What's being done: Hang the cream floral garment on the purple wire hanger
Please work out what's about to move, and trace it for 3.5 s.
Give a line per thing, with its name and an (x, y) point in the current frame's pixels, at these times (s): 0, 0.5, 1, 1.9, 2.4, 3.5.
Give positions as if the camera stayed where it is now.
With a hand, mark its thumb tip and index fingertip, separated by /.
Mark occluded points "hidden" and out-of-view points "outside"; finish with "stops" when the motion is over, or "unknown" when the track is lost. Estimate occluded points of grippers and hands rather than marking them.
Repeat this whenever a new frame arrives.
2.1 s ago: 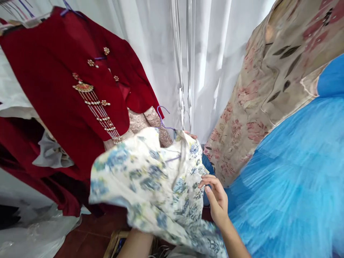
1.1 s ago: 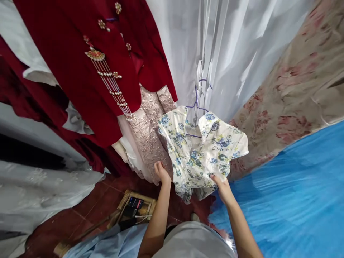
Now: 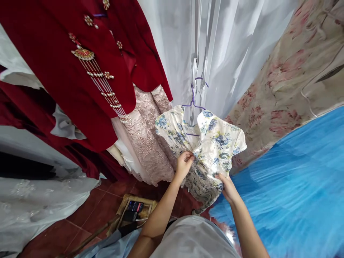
cream floral garment: (203, 156) (203, 153) (191, 150) (190, 150) (200, 147) (191, 149)
left hand: (194, 156)/(193, 156) (194, 163)/(193, 169) (179, 169)/(177, 170) (183, 170)/(184, 170) (192, 165)/(192, 165) (191, 125)/(191, 126)
right hand: (215, 175)/(213, 168) (228, 168)/(235, 164) (178, 163)/(180, 170) (184, 155)/(183, 164) (193, 119)/(190, 124) (191, 126)/(190, 132)

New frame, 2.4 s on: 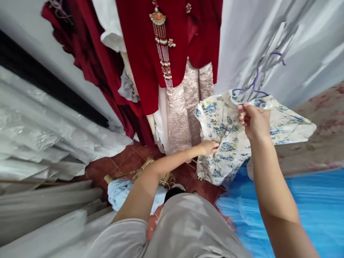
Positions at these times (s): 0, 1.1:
cream floral garment: (236, 136) (230, 133)
left hand: (218, 152)/(217, 152) (240, 109)/(237, 111)
right hand: (244, 103)/(239, 107) (240, 110)/(236, 116)

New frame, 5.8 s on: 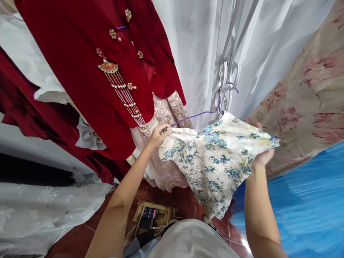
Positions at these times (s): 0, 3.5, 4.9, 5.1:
cream floral garment: (215, 158) (208, 160) (215, 159) (218, 160)
purple wire hanger: (214, 115) (228, 117) stops
right hand: (290, 133)/(265, 124) (228, 176)/(222, 174) (224, 131)/(222, 138) (226, 122)/(223, 130)

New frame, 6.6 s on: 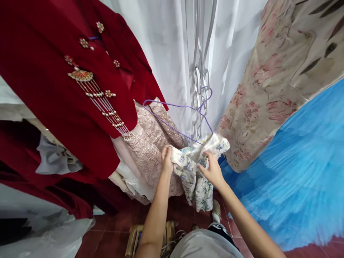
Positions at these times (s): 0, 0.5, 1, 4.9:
cream floral garment: (196, 165) (212, 187) (221, 174) (191, 146)
left hand: (173, 146)/(173, 148) (205, 186)/(204, 182) (180, 154)/(181, 159) unknown
right hand: (197, 165)/(199, 157) (227, 166)/(226, 168) (254, 152)/(253, 152) (217, 155)/(210, 153)

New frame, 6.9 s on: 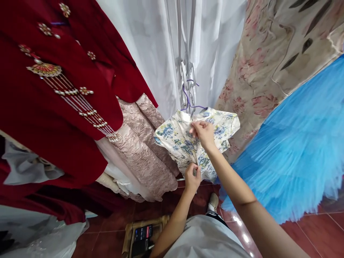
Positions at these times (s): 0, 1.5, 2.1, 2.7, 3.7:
cream floral garment: (193, 142) (196, 145) (197, 155) (213, 195) (187, 138)
left hand: (200, 168)/(199, 172) (152, 148)/(157, 149) (169, 170)/(173, 174) (210, 202)/(212, 194) (141, 124)/(145, 121)
right hand: (192, 120)/(191, 128) (185, 157)/(187, 149) (185, 179)/(183, 178) (210, 180)/(213, 181) (207, 117)/(214, 122)

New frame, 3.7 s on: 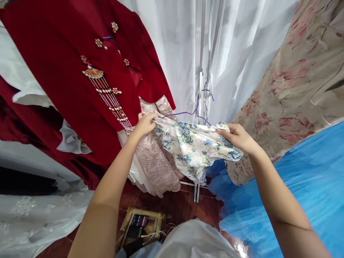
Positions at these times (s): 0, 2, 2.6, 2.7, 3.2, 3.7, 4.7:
cream floral garment: (193, 147) (194, 157) (194, 157) (194, 158) (198, 163) (196, 161) (195, 154)
right hand: (217, 131)/(224, 137) (196, 173)/(199, 172) (190, 170)/(192, 178) (191, 171)/(193, 179) (189, 181)/(191, 189) (203, 126)/(202, 132) (187, 165)/(188, 171)

